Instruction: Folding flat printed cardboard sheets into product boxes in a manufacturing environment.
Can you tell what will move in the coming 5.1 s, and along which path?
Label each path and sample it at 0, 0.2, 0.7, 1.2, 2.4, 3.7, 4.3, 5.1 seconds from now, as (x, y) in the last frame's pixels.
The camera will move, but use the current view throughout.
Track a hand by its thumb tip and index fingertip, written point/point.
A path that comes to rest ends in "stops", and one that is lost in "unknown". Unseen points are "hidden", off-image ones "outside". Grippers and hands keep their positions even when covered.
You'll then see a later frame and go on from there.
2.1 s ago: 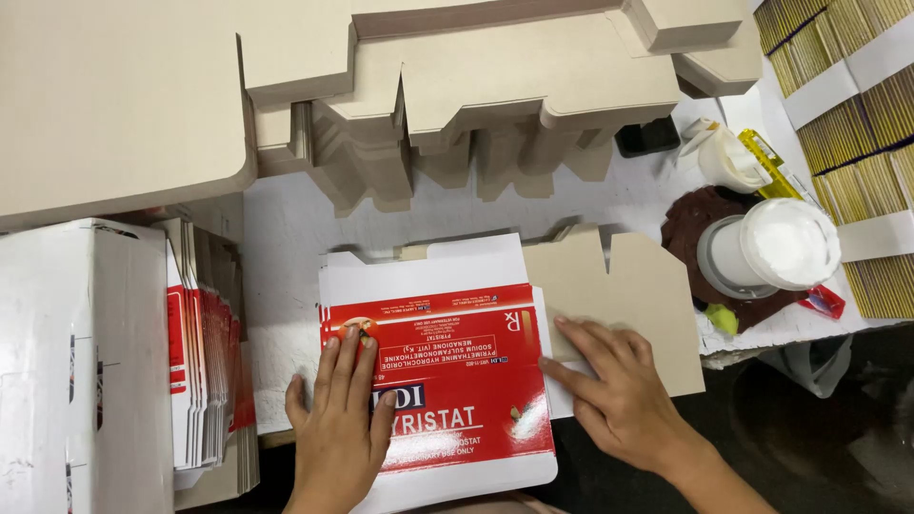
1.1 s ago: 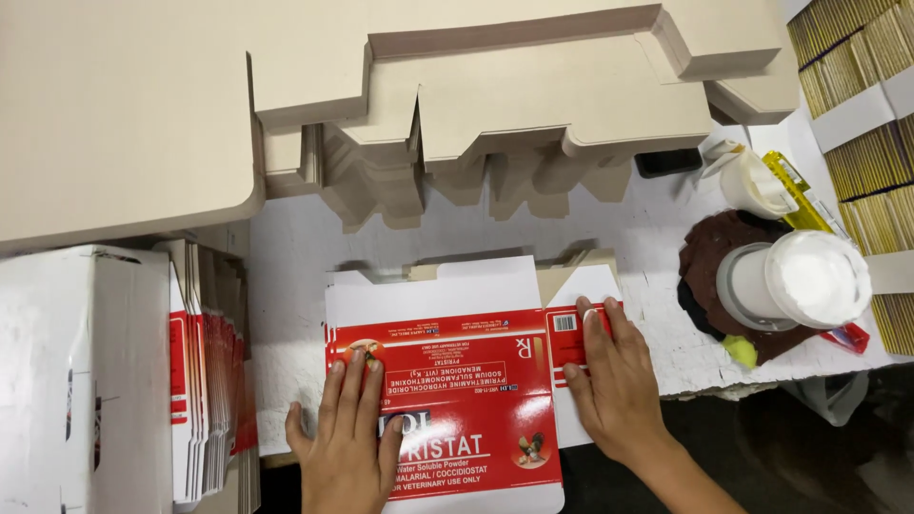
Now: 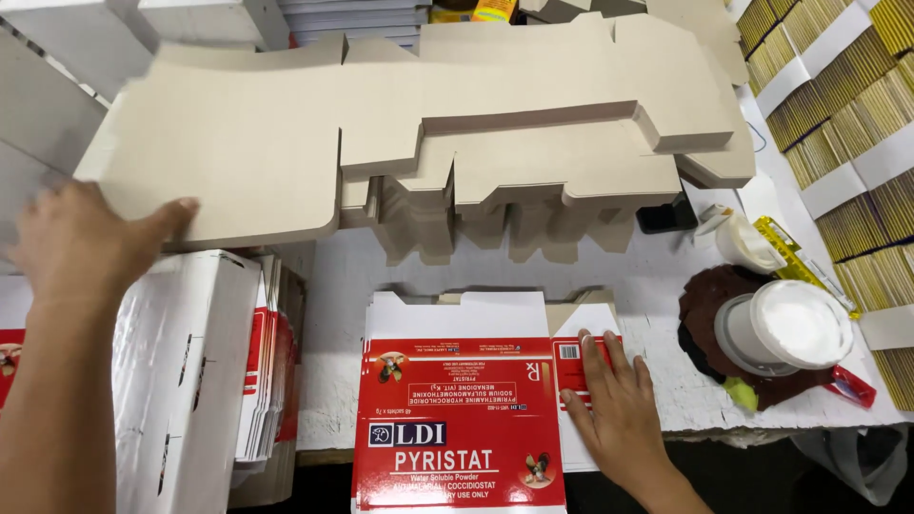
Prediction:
red printed Pyristat carton sheet: (393, 103) (405, 98) (491, 115) (500, 376) (505, 403) (497, 408) (488, 406) (496, 403)
left hand: (196, 218)/(112, 227) (195, 120)/(120, 50) (394, 120)/(360, 67) (412, 400)/(390, 319) (418, 428)/(392, 344) (433, 503)/(436, 438) (436, 505)/(435, 442) (430, 495)/(438, 439)
right hand: (567, 396)/(591, 337) (567, 397)/(591, 338) (570, 404)/(597, 339) (572, 399)/(633, 356) (712, 352)/(766, 302) (789, 360)/(788, 343) (568, 370)/(556, 355) (624, 426)/(608, 391)

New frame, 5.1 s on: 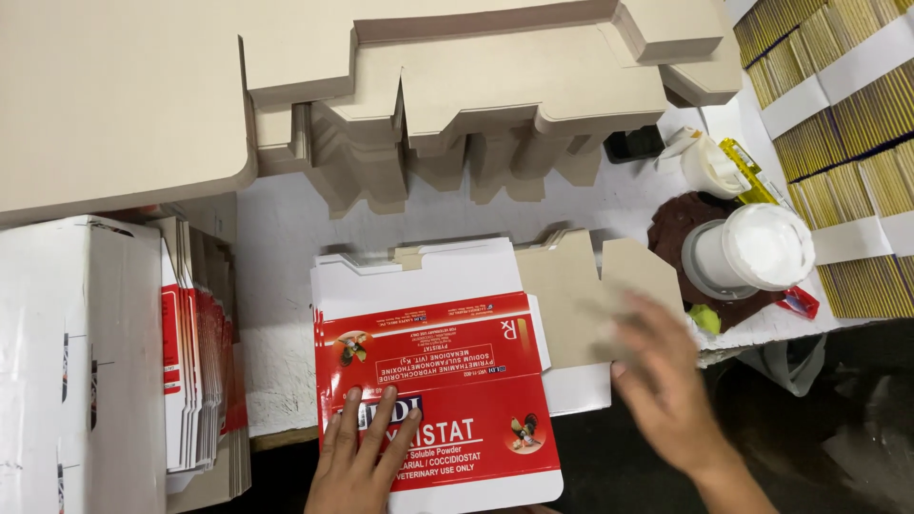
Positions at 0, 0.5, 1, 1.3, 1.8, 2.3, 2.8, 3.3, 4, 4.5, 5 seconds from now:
red printed Pyristat carton sheet: (476, 368) (455, 376) (450, 373) (452, 375) (458, 376) (457, 378) (458, 377) (461, 367) stops
red printed Pyristat carton sheet: (307, 31) (307, 31) (307, 31) (307, 31) (307, 31) (307, 31) (307, 31) (307, 31) (334, 19) outside (462, 40)
left hand: (412, 467)/(416, 410) (426, 490)/(407, 415) (415, 469)/(409, 413) (423, 477)/(410, 413) (378, 460)/(333, 373) (408, 398)/(370, 340) (532, 314)/(501, 283) (534, 437)/(540, 400) (104, 161)/(29, 212) outside (338, 47)/outside
right hand: (611, 382)/(595, 347) (566, 377)/(571, 296) (546, 347)/(564, 287) (545, 344)/(563, 286) (545, 344)/(562, 287) (548, 343)/(570, 283) (550, 347)/(567, 288) (557, 343)/(572, 290) (550, 340)/(565, 287) (554, 342)/(568, 290) (557, 349)/(572, 291)

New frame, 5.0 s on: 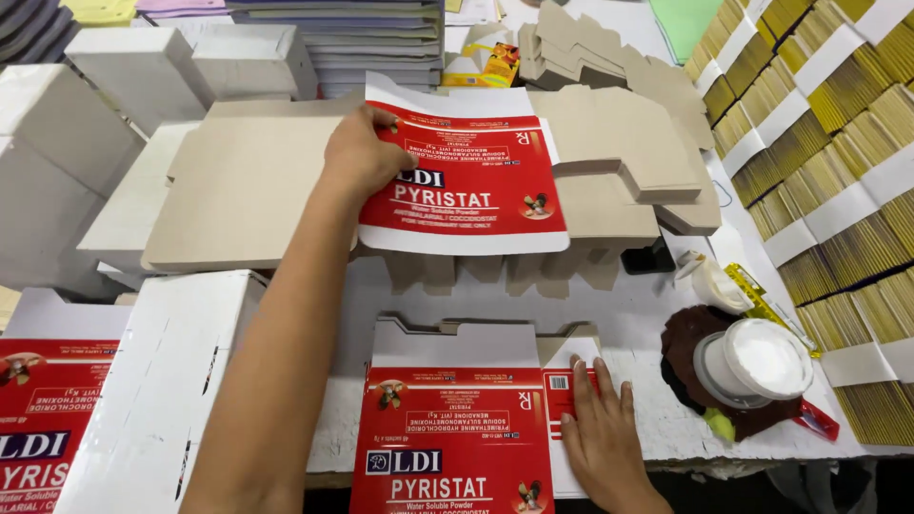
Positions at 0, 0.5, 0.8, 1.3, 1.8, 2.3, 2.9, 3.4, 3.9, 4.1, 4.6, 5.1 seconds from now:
red printed Pyristat carton sheet: (500, 164) (487, 371) (495, 434) (492, 432) (489, 424) (489, 422) (490, 427) (491, 419) (490, 424) (478, 420) (474, 426) (474, 427)
left hand: (413, 166)/(386, 125) (403, 401)/(379, 325) (405, 444)/(388, 374) (416, 454)/(394, 395) (422, 450)/(394, 392) (420, 450)/(394, 392) (419, 453)/(396, 391) (419, 451)/(396, 388) (418, 454)/(395, 392) (419, 452)/(397, 391) (420, 453)/(396, 394) (507, 435)/(509, 388)
right hand: (566, 416)/(581, 364) (570, 422)/(650, 392) (576, 435)/(587, 364) (569, 418)/(596, 344) (564, 406)/(584, 343) (568, 404)/(564, 353) (567, 399)/(543, 373) (579, 453)/(547, 423) (664, 405)/(679, 362) (605, 441)/(624, 372) (557, 409)/(575, 356) (556, 406)/(572, 354)

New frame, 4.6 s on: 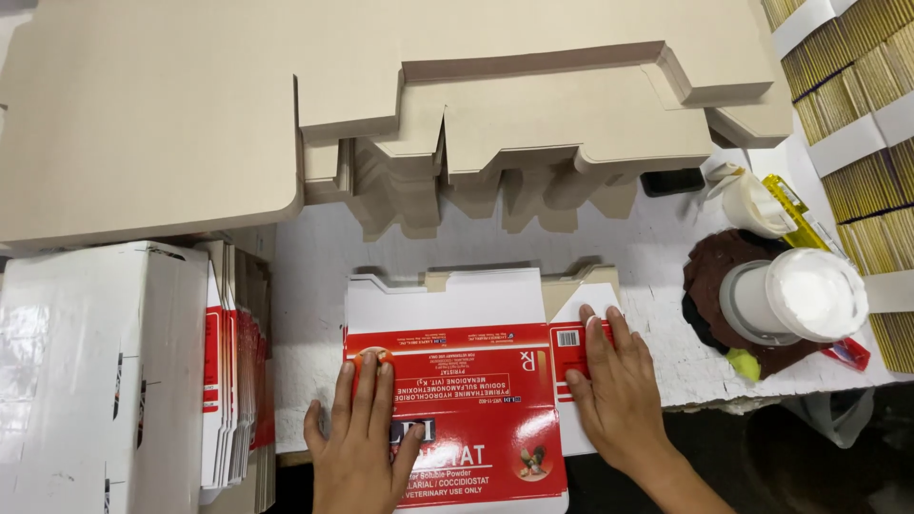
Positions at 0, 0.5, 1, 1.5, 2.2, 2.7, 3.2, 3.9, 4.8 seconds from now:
red printed Pyristat carton sheet: (364, 50) (364, 50) (364, 50) (364, 50) (369, 37) (364, 39) (414, 58) (476, 83) (503, 381)
left hand: (416, 426)/(384, 364) (514, 406)/(515, 353) (567, 443)/(550, 378) (125, 395)/(147, 404) (126, 156)/(24, 148) (68, 159)/outside unknown
right hand: (571, 374)/(593, 314) (570, 370)/(589, 311) (578, 368)/(591, 311) (578, 366)/(591, 311) (575, 363)/(591, 311) (568, 358)/(582, 308) (571, 359)/(585, 307) (578, 365)/(593, 310) (587, 391)/(599, 334)

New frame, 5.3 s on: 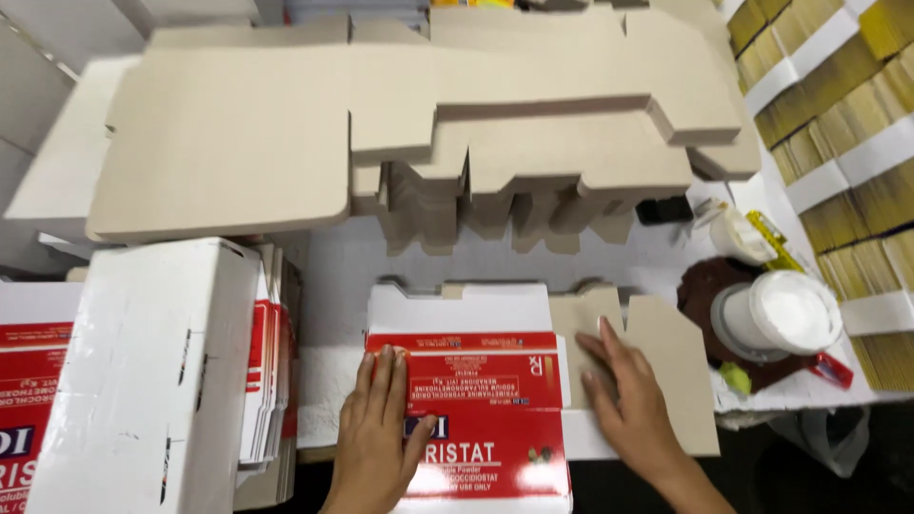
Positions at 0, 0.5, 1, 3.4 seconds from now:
red printed Pyristat carton sheet: (507, 400) (500, 399) (497, 406) (509, 341)
left hand: (423, 413)/(396, 357) (433, 412)/(395, 353) (430, 416)/(398, 348) (429, 380)/(418, 352)
right hand: (586, 379)/(602, 317) (582, 368)/(598, 310) (577, 374)/(590, 317) (522, 34)/outside

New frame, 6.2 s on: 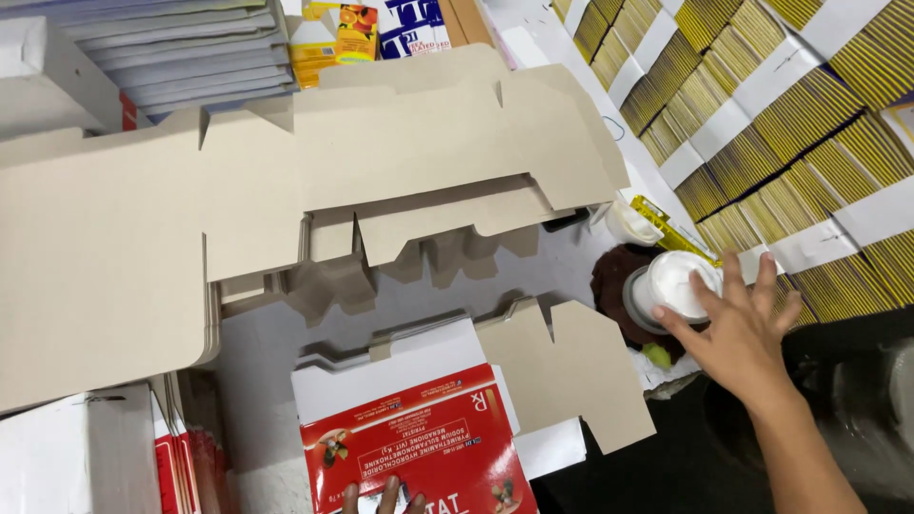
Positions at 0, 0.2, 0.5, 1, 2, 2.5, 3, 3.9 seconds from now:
red printed Pyristat carton sheet: hidden (455, 441) (456, 439) (455, 441) (450, 440) (436, 447) stops
right hand: (661, 320)/(689, 292) (679, 324)/(678, 308) (526, 397)/(510, 377) (507, 381)/(492, 371) (611, 362)/(620, 316) (514, 401)/(517, 343) (511, 396)/(519, 338) (515, 388)/(529, 310)

